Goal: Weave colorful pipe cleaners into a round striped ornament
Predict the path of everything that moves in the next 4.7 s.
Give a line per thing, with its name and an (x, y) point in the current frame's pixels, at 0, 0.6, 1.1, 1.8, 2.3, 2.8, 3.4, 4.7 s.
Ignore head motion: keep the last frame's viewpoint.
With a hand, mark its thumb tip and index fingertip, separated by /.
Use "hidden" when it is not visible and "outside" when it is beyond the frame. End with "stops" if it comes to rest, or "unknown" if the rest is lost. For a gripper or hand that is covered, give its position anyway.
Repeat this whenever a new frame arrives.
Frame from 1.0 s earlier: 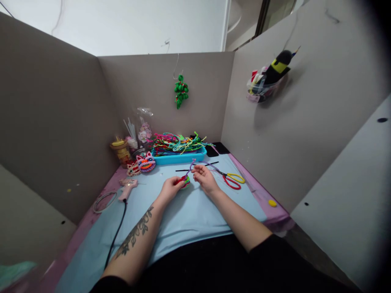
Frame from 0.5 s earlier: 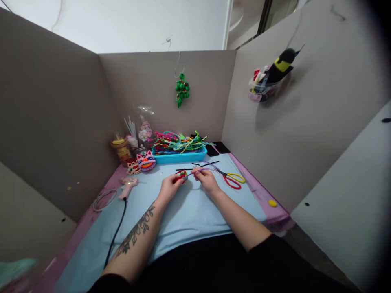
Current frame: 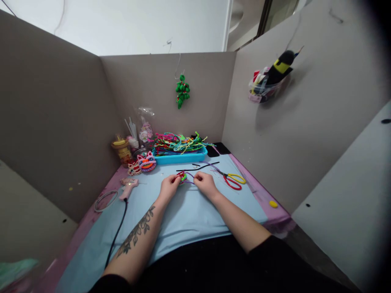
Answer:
round striped pipe cleaner ornament: (182, 177) (182, 178) (188, 186) (186, 177) (187, 180) (191, 182) (188, 178) (185, 176)
left hand: (180, 178)/(182, 179) (182, 180)/(182, 177) (188, 184)/(187, 188) (186, 180)/(186, 187) (189, 185)/(188, 192) (188, 183)/(187, 190) (186, 180)/(186, 186) (183, 175)/(181, 179)
right hand: (195, 180)/(194, 182) (194, 181)/(191, 181) (193, 180)/(188, 181) (194, 172)/(195, 167) (195, 173)/(198, 171) (196, 173)/(198, 172) (188, 182)/(186, 181) (182, 187)/(182, 189)

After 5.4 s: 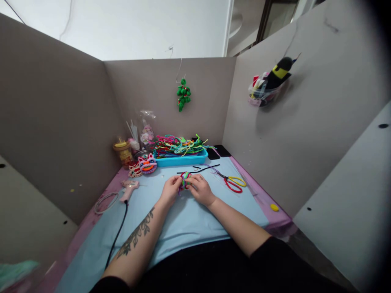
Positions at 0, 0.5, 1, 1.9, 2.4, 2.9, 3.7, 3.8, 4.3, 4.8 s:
round striped pipe cleaner ornament: (185, 180) (187, 184) (187, 186) (189, 187) (187, 183) (186, 183) (190, 185) (191, 184) (190, 188) (189, 188)
left hand: (183, 177)/(183, 180) (186, 181)/(186, 181) (185, 179)/(187, 177) (184, 184)/(186, 180) (188, 189)/(188, 186) (186, 184)/(185, 183) (182, 179)/(185, 182) (184, 181)/(185, 185) (187, 188)/(185, 191) (189, 191)/(185, 193)
right hand: (189, 185)/(184, 181) (191, 185)/(185, 184) (190, 183)/(187, 184) (190, 185)/(192, 182) (191, 182)/(191, 177) (204, 169)/(205, 169) (193, 178)/(194, 181) (194, 177)/(194, 180) (192, 179)/(192, 182) (191, 182)/(191, 185)

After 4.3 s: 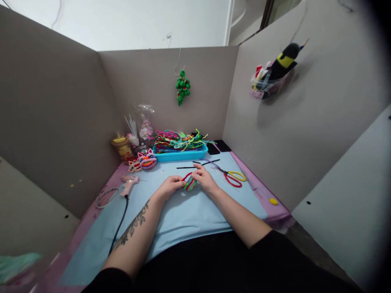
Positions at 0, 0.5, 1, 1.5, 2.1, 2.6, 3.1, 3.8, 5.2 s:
round striped pipe cleaner ornament: (189, 182) (189, 183) (184, 174) (188, 177) (188, 180) (188, 179) (189, 183) (189, 178) (189, 179)
left hand: (186, 183)/(184, 185) (188, 186)/(185, 188) (181, 175)/(181, 175) (183, 176)/(182, 179) (185, 177)/(183, 180) (189, 181)/(186, 183) (189, 181)/(188, 183) (191, 184)/(190, 176) (184, 177)/(183, 179)
right hand: (191, 174)/(192, 176) (190, 177)/(191, 179) (190, 176)/(199, 160) (186, 185)/(187, 168) (187, 186)/(185, 173) (191, 174)/(192, 175) (190, 174)/(191, 176) (193, 171)/(194, 174) (187, 183)/(188, 172)

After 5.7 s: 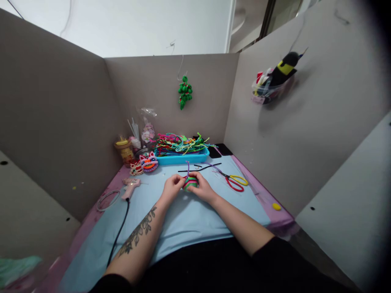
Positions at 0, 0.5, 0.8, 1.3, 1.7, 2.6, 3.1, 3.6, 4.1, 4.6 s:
right hand: (189, 188)/(189, 176) (190, 182)/(189, 178) (191, 179)/(191, 179) (191, 180)/(191, 179) (191, 183)/(189, 184) (191, 180)/(192, 179) (193, 177)/(194, 176) (194, 177)/(194, 178) (192, 182)/(190, 182) (195, 182)/(190, 180)

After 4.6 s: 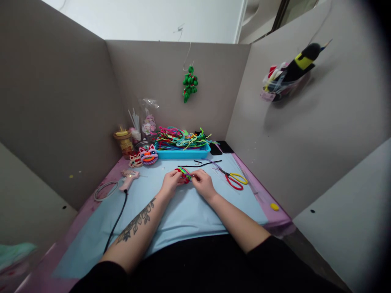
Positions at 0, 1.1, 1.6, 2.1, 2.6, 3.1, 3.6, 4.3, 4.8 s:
left hand: (183, 174)/(183, 175) (187, 177)/(185, 178) (187, 176)/(185, 175) (188, 176)/(181, 171) (182, 170)/(182, 173) (183, 171)/(184, 174) (191, 178)/(192, 177) (184, 172)/(183, 173) (180, 168)/(178, 172)
right hand: (194, 177)/(189, 176) (193, 175)/(188, 175) (191, 174)/(187, 175) (193, 175)/(190, 175) (186, 182)/(182, 180) (191, 176)/(188, 175) (191, 177)/(190, 179) stops

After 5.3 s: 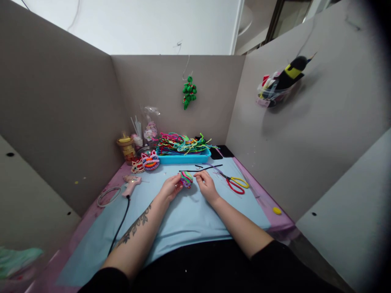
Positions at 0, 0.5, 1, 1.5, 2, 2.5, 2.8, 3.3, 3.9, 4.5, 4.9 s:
round striped pipe cleaner ornament: (186, 180) (188, 189) (188, 185) (188, 189) (188, 190) (189, 190) (189, 184) (187, 187) (190, 185) stops
left hand: (183, 174)/(184, 177) (182, 174)/(183, 176) (187, 180)/(185, 184) (188, 182)/(187, 187) (188, 184)/(187, 187) (188, 185)/(187, 188) (186, 180)/(185, 184) (187, 180)/(186, 184) (186, 179)/(185, 180) (188, 182)/(188, 183) (188, 181)/(187, 183)
right hand: (196, 177)/(194, 177) (190, 185)/(191, 184) (193, 182)/(193, 180) (192, 184)/(189, 184) (191, 184)/(189, 186) (190, 185)/(187, 182) (198, 175)/(198, 176) (190, 182)/(189, 181) (195, 180)/(195, 174) (194, 180)/(196, 176) (193, 182)/(196, 178)

